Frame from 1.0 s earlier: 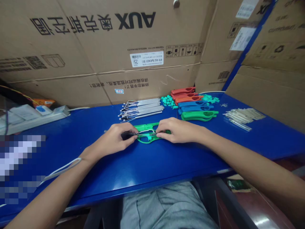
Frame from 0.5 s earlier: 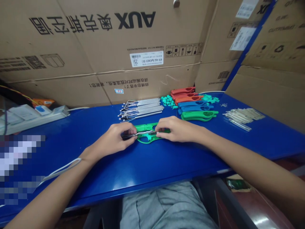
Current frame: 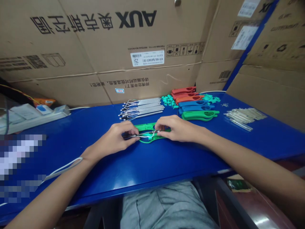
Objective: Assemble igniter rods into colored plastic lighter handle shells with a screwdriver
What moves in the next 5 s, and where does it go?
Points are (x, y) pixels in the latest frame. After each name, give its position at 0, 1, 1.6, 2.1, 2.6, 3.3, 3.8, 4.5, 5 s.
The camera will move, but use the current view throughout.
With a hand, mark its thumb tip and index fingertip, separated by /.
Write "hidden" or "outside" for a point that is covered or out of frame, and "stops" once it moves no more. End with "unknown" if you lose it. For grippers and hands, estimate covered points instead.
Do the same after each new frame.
green lighter handle shell half: (150, 137) (150, 137) (149, 137) (150, 137) (150, 137) (154, 133) (152, 139) (152, 139) (152, 144)
metal igniter rod with wires: (136, 135) (136, 136) (135, 134) (136, 135) (136, 134) (141, 133) (139, 140) (143, 139) (139, 145)
left hand: (139, 137)/(137, 136) (141, 140)/(139, 136) (137, 136)/(140, 135) (140, 136)/(143, 136) (142, 139)/(142, 132) (149, 138)/(150, 138) (148, 142)/(150, 139) (155, 144)/(150, 134) (152, 150)/(148, 142)
right hand: (158, 134)/(157, 133) (157, 135)/(155, 134) (156, 133)/(154, 135) (156, 131)/(154, 133) (155, 130)/(153, 132) (158, 129)/(156, 132) (161, 138)/(160, 141) (159, 138)/(159, 142) (160, 143)/(158, 145)

